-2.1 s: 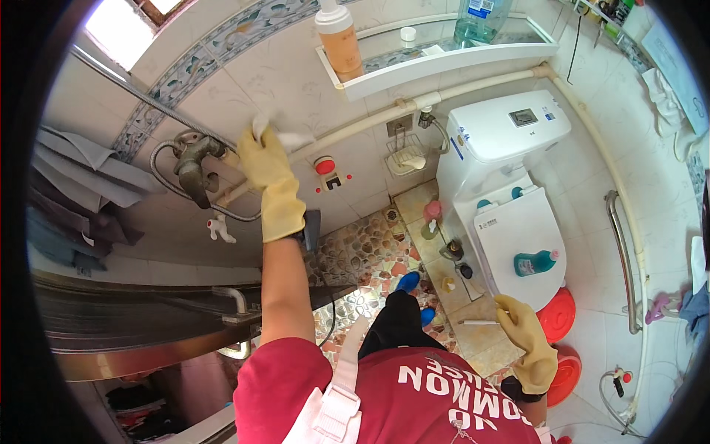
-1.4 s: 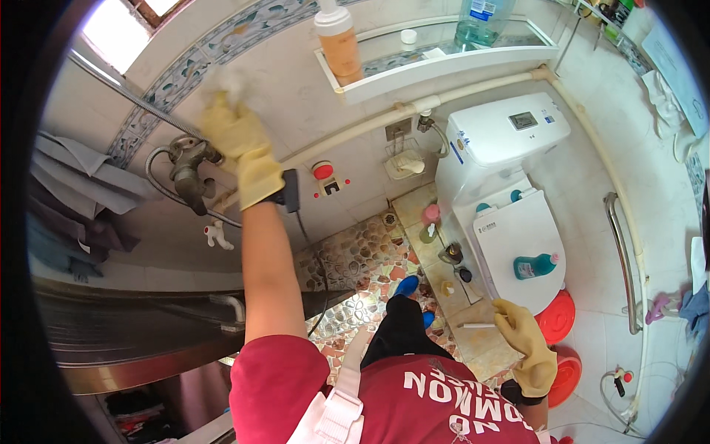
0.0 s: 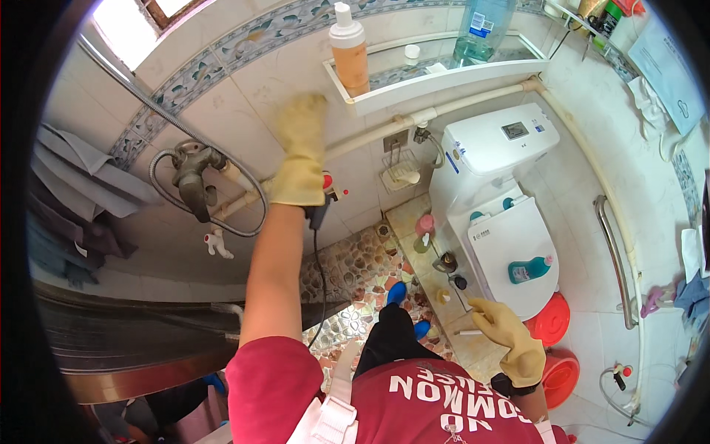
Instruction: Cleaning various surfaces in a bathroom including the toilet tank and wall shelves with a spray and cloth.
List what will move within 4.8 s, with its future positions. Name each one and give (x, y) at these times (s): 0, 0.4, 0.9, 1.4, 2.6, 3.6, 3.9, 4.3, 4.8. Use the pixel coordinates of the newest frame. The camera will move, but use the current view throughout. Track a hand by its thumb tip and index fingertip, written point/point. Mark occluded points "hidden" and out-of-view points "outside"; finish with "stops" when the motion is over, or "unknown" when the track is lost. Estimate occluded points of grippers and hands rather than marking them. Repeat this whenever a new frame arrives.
white cleaning cloth: (307, 98) (325, 139) (301, 87) (253, 55) (280, 147) (243, 115) (291, 159) (253, 104) (260, 61)
left hand: (312, 112)/(314, 103) (323, 141)/(321, 137) (300, 108)/(303, 95) (261, 79)/(263, 58) (276, 146)/(271, 131) (244, 128)/(240, 114) (280, 161)/(279, 153) (258, 125)/(256, 113) (260, 73)/(265, 56)

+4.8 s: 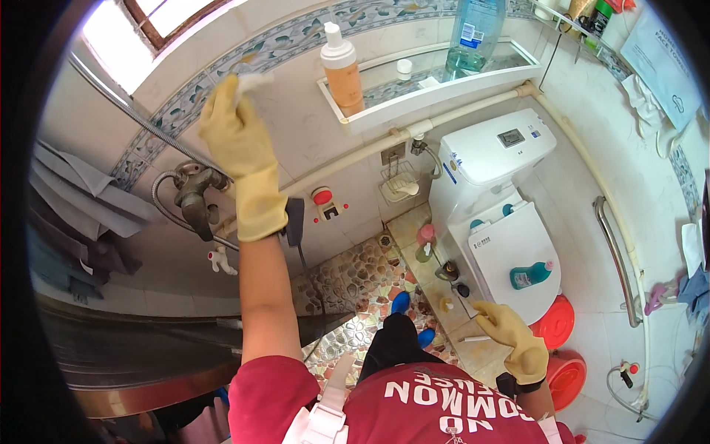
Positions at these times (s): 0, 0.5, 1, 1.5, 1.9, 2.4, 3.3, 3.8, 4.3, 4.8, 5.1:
white cleaning cloth: (251, 84) (294, 67) (301, 122) (314, 144) (336, 138) (488, 240) (469, 138) (457, 97) (437, 109) (452, 106) (460, 105)
left hand: (252, 97)/(255, 79) (296, 75)/(297, 57) (301, 120)/(296, 107) (315, 150)/(312, 140) (349, 139)/(344, 128) (484, 232)/(482, 232) (246, 77)/(219, 55) (252, 72)/(228, 57) (248, 74)/(225, 57) (249, 76)/(229, 60) (248, 76)/(229, 62)
right hand: (481, 318)/(478, 305) (480, 316)/(475, 303) (487, 314)/(483, 301) (488, 315)/(483, 301) (497, 329)/(496, 316) (491, 271)/(490, 255) (385, 103)/(388, 96) (432, 98)/(439, 91) (421, 108)/(422, 100) (380, 108)/(381, 101) (417, 99)/(420, 89)

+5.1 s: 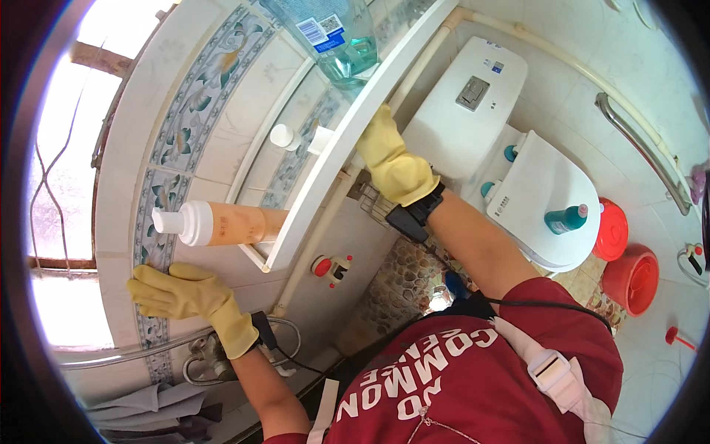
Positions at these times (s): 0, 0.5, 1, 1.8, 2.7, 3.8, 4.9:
white cleaning cloth: (401, 84) (413, 70) (411, 96) (407, 152) (426, 176) hidden (428, 222)
right hand: (347, 118)/(343, 104) (383, 99)/(386, 100) (337, 206)/(331, 204) (423, 155)/(414, 145) (440, 190)/(431, 179) (430, 54)/(428, 53) (443, 207)/(433, 197)

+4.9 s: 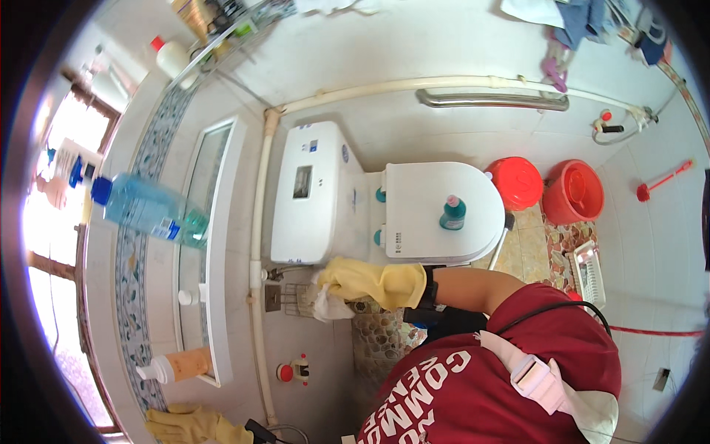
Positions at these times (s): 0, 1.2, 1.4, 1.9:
white cleaning cloth: (328, 302) (488, 71) (415, 82) (389, 80)
left hand: (170, 406)/(151, 411) (301, 214)/(283, 209) stops
right hand: (331, 285)/(321, 282) (492, 81)/(494, 72) (413, 90)/(412, 86) (388, 92)/(386, 89)

